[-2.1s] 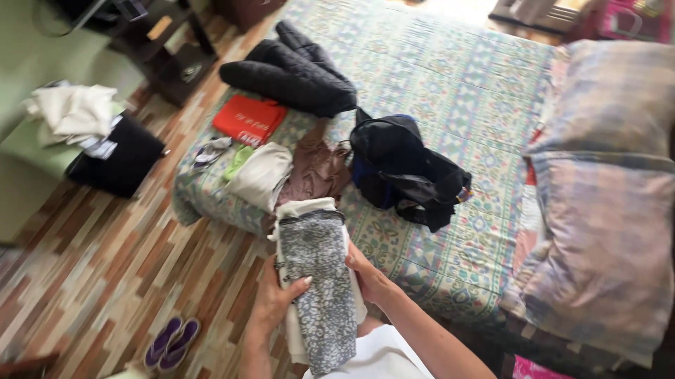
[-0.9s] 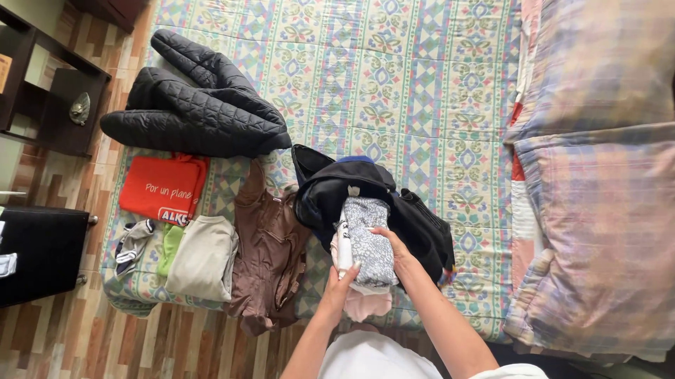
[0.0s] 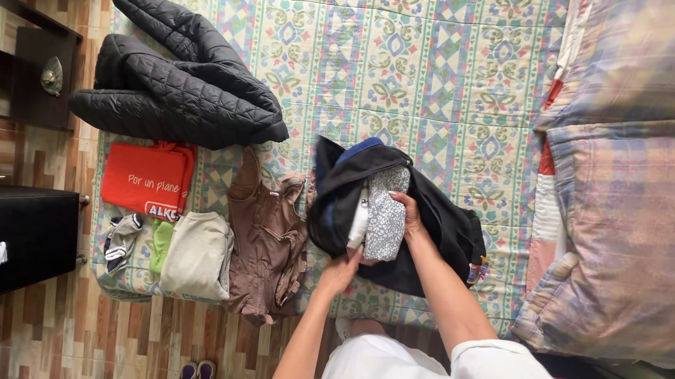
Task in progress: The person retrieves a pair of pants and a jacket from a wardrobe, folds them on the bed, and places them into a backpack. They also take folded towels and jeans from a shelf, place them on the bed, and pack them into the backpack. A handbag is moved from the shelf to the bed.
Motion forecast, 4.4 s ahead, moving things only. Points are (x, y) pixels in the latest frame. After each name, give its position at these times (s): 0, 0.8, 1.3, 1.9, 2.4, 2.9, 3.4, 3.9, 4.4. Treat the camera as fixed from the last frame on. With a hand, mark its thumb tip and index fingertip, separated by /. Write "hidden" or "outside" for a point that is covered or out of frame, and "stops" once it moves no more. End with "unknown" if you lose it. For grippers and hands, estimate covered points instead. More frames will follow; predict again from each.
folded gray patterned clothes: (384, 214) (366, 216) (350, 210) (369, 194) (359, 204) (358, 208) (357, 213) stops
black and blue backpack: (395, 219) (395, 220) (393, 215) (390, 212) (393, 204) (397, 196) (390, 213) (390, 213) (386, 209)
left hand: (362, 268)/(358, 256) (330, 220)/(294, 207) (326, 208)/(314, 212) (327, 224)/(330, 224) (320, 259)/(295, 234) (302, 338)/(295, 317) (379, 278)/(389, 265) (331, 256)/(305, 229) (322, 241)/(300, 216)
right hand: (390, 196)/(385, 191) (371, 195)/(389, 182) (353, 205)/(374, 177) (336, 211)/(336, 183) (367, 230)/(373, 206) (418, 234)/(391, 229) (364, 251)/(351, 239) (367, 245)/(375, 228) (387, 225)/(392, 218)

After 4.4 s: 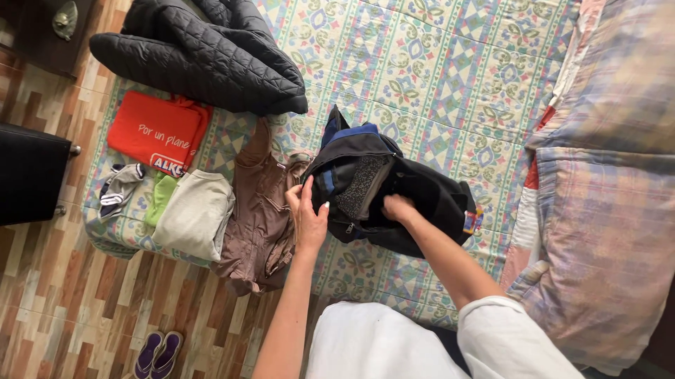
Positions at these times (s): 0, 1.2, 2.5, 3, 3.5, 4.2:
folded gray patterned clothes: (361, 185) (362, 181) (363, 166) stops
folded white garment: hidden hidden (356, 203) (377, 200) (387, 214) outside
folded pale pink garment: hidden hidden hidden (392, 229) (345, 225) (224, 331)
left hand: (327, 203)/(311, 175) (346, 185)/(347, 157) (346, 176)/(344, 169) (350, 178)/(344, 164) (344, 219)/(351, 217) (220, 358)/(259, 323)
right hand: (381, 209)/(386, 205) (374, 187)/(380, 187) (360, 192)/(362, 188) (398, 198)/(391, 198) (418, 247)/(398, 212) outside/(193, 374)

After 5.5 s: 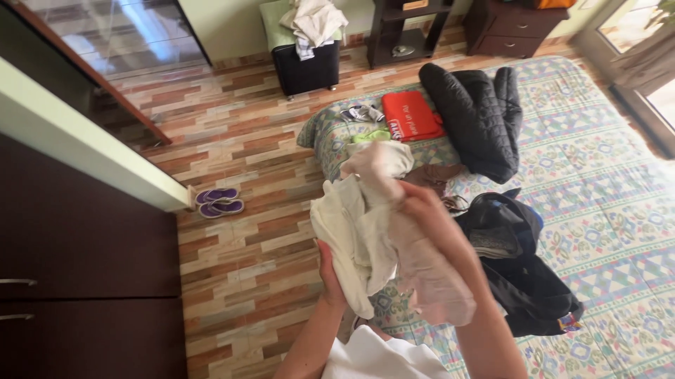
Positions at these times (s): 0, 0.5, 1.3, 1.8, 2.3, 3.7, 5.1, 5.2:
folded white garment: (350, 242) (360, 192) hidden hidden hidden hidden hidden hidden
folded pale pink garment: (417, 242) (403, 210) (506, 267) (491, 256) (503, 234) (511, 224) hidden hidden
black and blue backpack: (512, 263) (512, 263) (510, 252) (529, 268) (537, 260) (520, 248) hidden hidden
left hand: (314, 232)/(353, 211) (371, 196)/(390, 196) (491, 230)/(486, 222) (474, 233)/(495, 219) (480, 229)/(505, 216) (363, 286)/(383, 273) outside outside
right hand: (386, 208)/(380, 189) (420, 203)/(411, 193) (511, 277)/(500, 278) (498, 264)/(489, 255) (491, 249)/(519, 249) (414, 249)/(408, 246) outside outside

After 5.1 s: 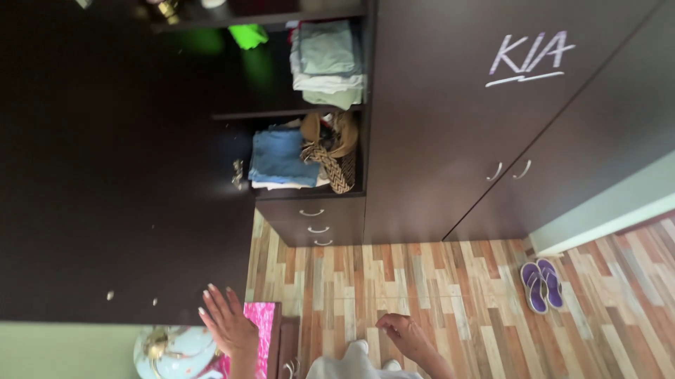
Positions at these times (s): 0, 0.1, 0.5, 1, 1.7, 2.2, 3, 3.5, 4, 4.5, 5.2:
dark brown wardrobe door: (116, 179) (109, 182) (100, 182) (173, 124) stops
tan woven handbag with zigzag strap: (330, 145) (330, 145) (330, 145) (330, 145) (330, 152) (335, 145) (330, 144) (323, 163) (322, 165) (321, 163) (364, 242)
left hand: (246, 322)/(226, 289) (240, 326)/(220, 293) (243, 315)/(216, 287) (319, 209)/(305, 194) (329, 151)/(318, 157) (325, 132)/(323, 128) (310, 144)/(312, 135) (304, 187)/(307, 180) (289, 187)/(307, 196) (307, 205)/(309, 205) (349, 216)/(359, 218)
right hand: (388, 328)/(382, 330) (391, 332)/(386, 336) (406, 334)/(403, 339) (406, 316)/(401, 316) (375, 300)/(370, 297) (378, 304)/(372, 301) (374, 281)/(365, 277) (348, 194)/(346, 198) (341, 177)/(334, 183) (324, 168)/(322, 185) (371, 257)/(370, 278)

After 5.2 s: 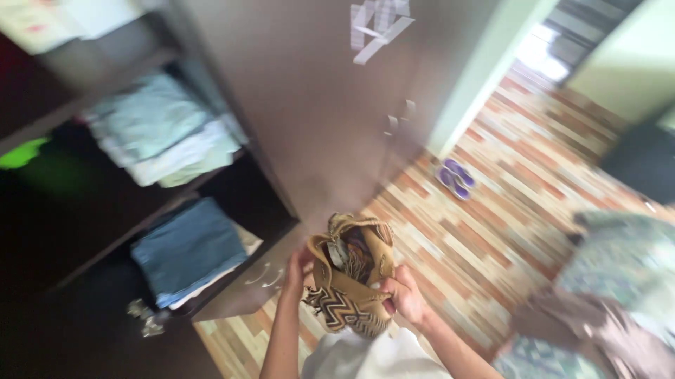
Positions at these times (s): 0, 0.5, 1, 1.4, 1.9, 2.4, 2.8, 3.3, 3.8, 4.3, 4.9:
tan woven handbag with zigzag strap: (350, 272) (533, 341) outside outside outside outside outside outside outside outside hidden
left hand: (305, 249)/(313, 243) (462, 296)/(487, 255) (570, 366)/(555, 362) outside outside outside outside outside outside outside (454, 355)/(459, 353)
right hand: (372, 284)/(388, 304) (511, 352)/outside outside outside outside outside outside outside outside outside (510, 346)/(502, 345)

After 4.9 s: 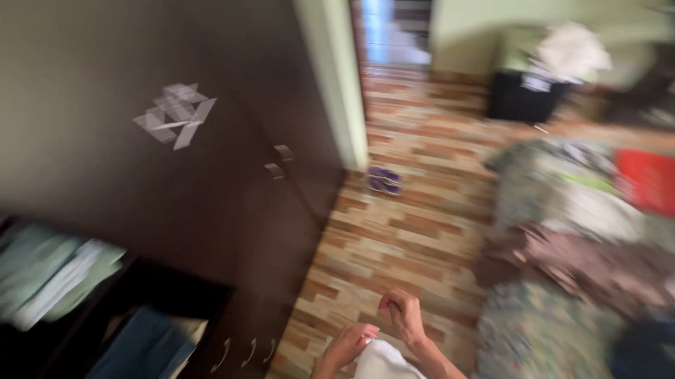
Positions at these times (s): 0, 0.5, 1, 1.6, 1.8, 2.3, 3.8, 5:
folded blue jeans: (142, 347) (142, 347) (142, 347) (142, 347) (142, 347) (137, 363) (266, 318) (522, 266)
left hand: (367, 339)/(376, 335) (312, 347)/(318, 329) (288, 370)/(286, 352) (202, 353)/(202, 359) (190, 350)/(193, 359) (172, 346)/(190, 346) (245, 374)/(248, 346) (477, 256)/(472, 216)
right hand: (394, 307)/(385, 309) (330, 318)/(321, 325) (338, 328)/(333, 339) (322, 320)/(316, 332) (315, 316)/(309, 327) (305, 314)/(299, 325) (326, 284)/(312, 300) (525, 325)/(545, 310)

